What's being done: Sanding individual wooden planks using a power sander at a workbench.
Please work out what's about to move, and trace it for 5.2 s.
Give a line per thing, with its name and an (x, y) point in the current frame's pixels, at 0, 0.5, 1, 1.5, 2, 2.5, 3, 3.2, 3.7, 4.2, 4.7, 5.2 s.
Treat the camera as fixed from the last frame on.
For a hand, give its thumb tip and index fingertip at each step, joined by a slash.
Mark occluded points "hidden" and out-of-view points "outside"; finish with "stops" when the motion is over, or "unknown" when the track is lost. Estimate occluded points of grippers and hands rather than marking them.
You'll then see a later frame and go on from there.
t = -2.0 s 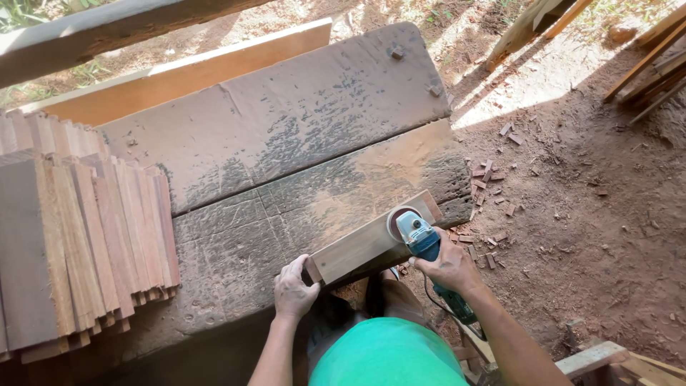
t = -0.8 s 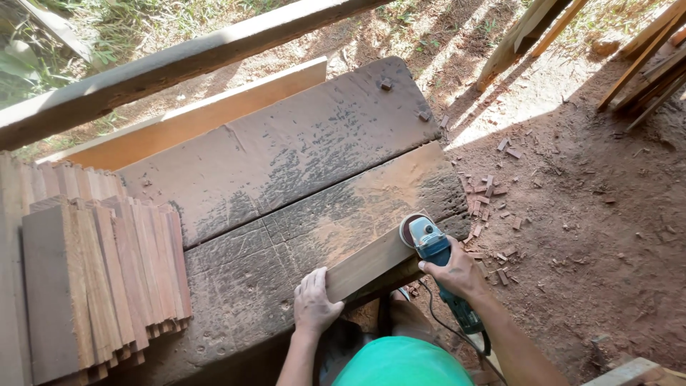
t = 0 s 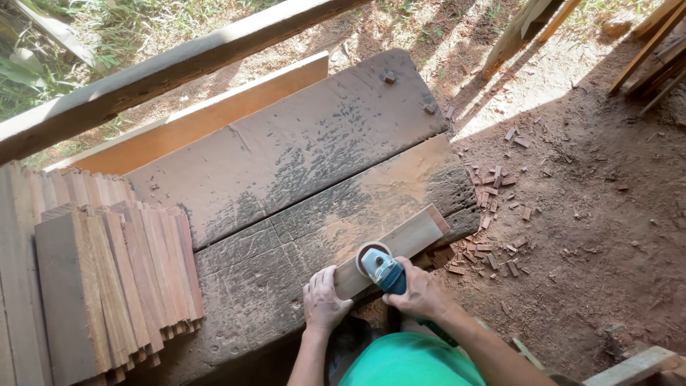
teal angle grinder with sanding disc: (402, 286) (424, 268) (435, 259) (401, 274) (433, 257) (400, 278) (431, 268) (435, 267) (440, 266) (392, 282) (439, 259) (416, 277)
right hand: (391, 298)/(395, 265) (410, 275)/(421, 243) (419, 264)/(437, 233) (388, 283)/(401, 247) (418, 258)/(440, 230) (389, 288)/(404, 251) (417, 274)/(435, 243) (421, 271)/(441, 240) (426, 270)/(443, 240) (385, 293)/(396, 254) (422, 263)/(440, 233) (403, 285)/(413, 250)

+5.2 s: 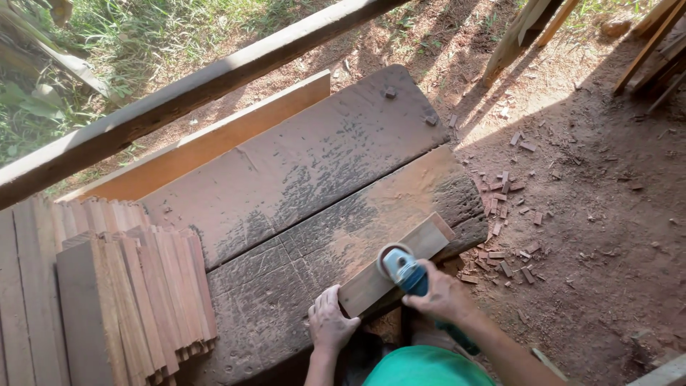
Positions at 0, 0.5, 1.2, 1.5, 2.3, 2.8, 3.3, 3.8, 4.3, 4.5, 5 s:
teal angle grinder with sanding disc: (422, 292) (434, 294) (498, 267) (478, 274) (424, 313) (402, 329) (428, 310) (414, 311) (391, 320) (384, 321) (385, 319)
small bundle of light tan planks: (394, 266) (397, 268) (392, 271) (395, 269) (382, 278) (378, 281) (374, 282) (373, 283) (368, 285) stops
left hand: (354, 318)/(335, 286) (356, 318)/(338, 286) (361, 319)/(338, 287) (352, 315)/(337, 289) (353, 322)/(342, 293) (352, 323)/(341, 296) (349, 323)/(335, 293) (347, 323)/(336, 296) (346, 323)/(331, 297) stops
right hand: (409, 300)/(419, 264) (422, 301)/(429, 264) (479, 262)/(495, 244) (459, 277)/(475, 247) (401, 324)/(413, 285) (385, 345)/(394, 303) (395, 317)/(418, 286) (386, 322)/(406, 284) (375, 332)/(381, 291) (370, 333)/(376, 290) (369, 333)/(375, 292)

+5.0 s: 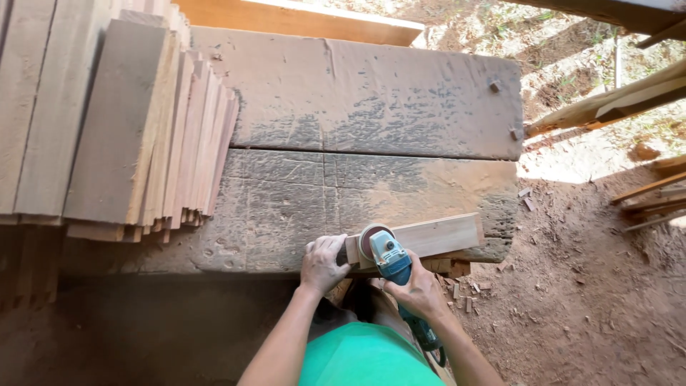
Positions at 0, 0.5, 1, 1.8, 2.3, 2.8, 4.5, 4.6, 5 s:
teal angle grinder with sanding disc: (401, 280) (451, 275) (480, 277) (568, 288) (547, 261) (469, 274) (382, 236) (382, 236) hidden
small bundle of light tan planks: (414, 240) (421, 241) (426, 242) (462, 248) (462, 248) (462, 248) (440, 246) (446, 270) (543, 355)
left hand: (347, 263)/(344, 234) (348, 265)/(348, 234) (348, 264)/(347, 234) (355, 270)/(334, 227) (488, 316)/(496, 270) (452, 326)/(440, 285) (427, 288)/(426, 252) (440, 315)/(442, 287) outside/(523, 384)
right hand: (383, 284)/(399, 252) (421, 273)/(444, 249) (447, 271)/(469, 251) (545, 272)/(551, 275) (522, 231)/(505, 224) (446, 240)/(425, 240) unknown

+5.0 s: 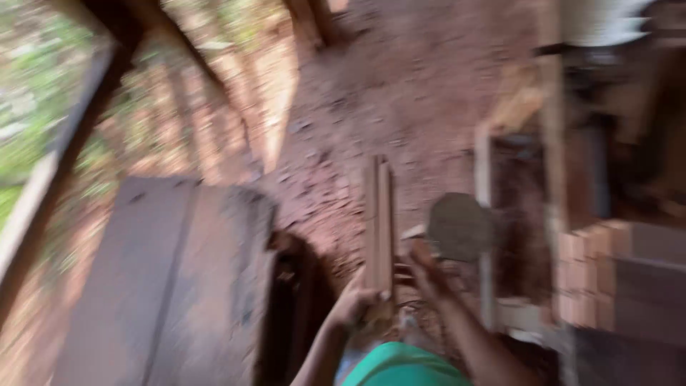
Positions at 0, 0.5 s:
small bundle of light tan planks: (379, 234) (453, 229)
left hand: (379, 297)/(386, 268) (424, 290)/(443, 255)
right hand: (409, 257)/(404, 251) (464, 244)/(465, 224)

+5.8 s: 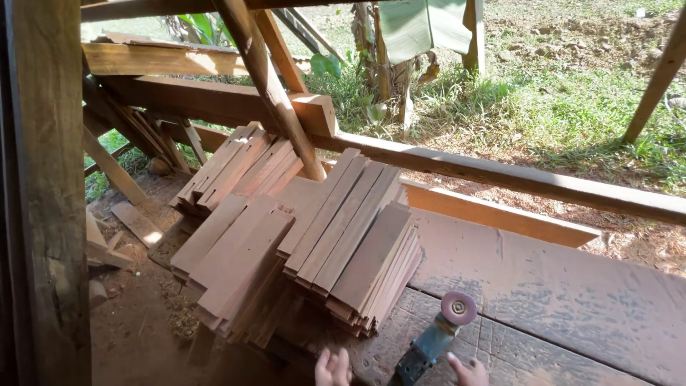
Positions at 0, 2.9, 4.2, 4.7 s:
teal angle grinder with sanding disc: (433, 339) outside outside outside
small bundle of reddish-brown planks: (373, 257) (442, 343) (469, 361) (509, 383)
left hand: (342, 357)/(324, 355) (403, 365)/(410, 368) outside/(438, 359) (481, 378)/(472, 358)
right hand: (446, 352)/(472, 363) outside outside outside

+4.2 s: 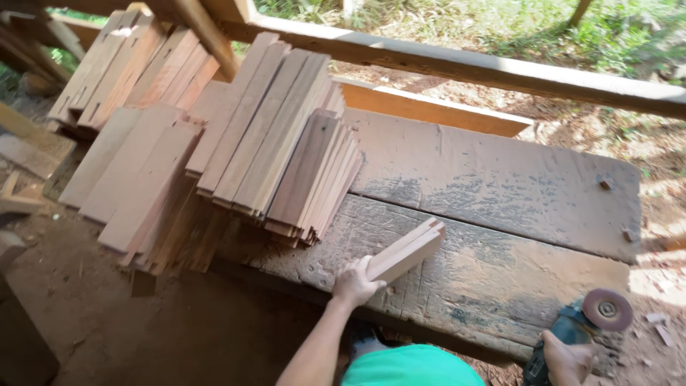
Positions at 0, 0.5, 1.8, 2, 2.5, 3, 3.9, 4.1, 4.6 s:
teal angle grinder with sanding disc: (568, 336) (571, 342) (574, 344) (564, 348) (609, 350) outside outside (660, 367) (562, 341)
small bundle of reddish-brown planks: (400, 255) (434, 268) (481, 290) (485, 289) (486, 288) (486, 288) (486, 288) (486, 288) (466, 287)
left hand: (383, 282)/(370, 259) (408, 269)/(402, 252) (432, 295)/(447, 268) (438, 299)/(449, 262) outside/(563, 360) outside outside outside (402, 290)/(405, 264)
right hand: (549, 331)/(584, 350) (549, 340)/(586, 350) (550, 334)/(587, 350) (546, 330)/(566, 346) (595, 337)/(600, 337) outside outside (681, 355)/(668, 324) (541, 334)/(569, 320)

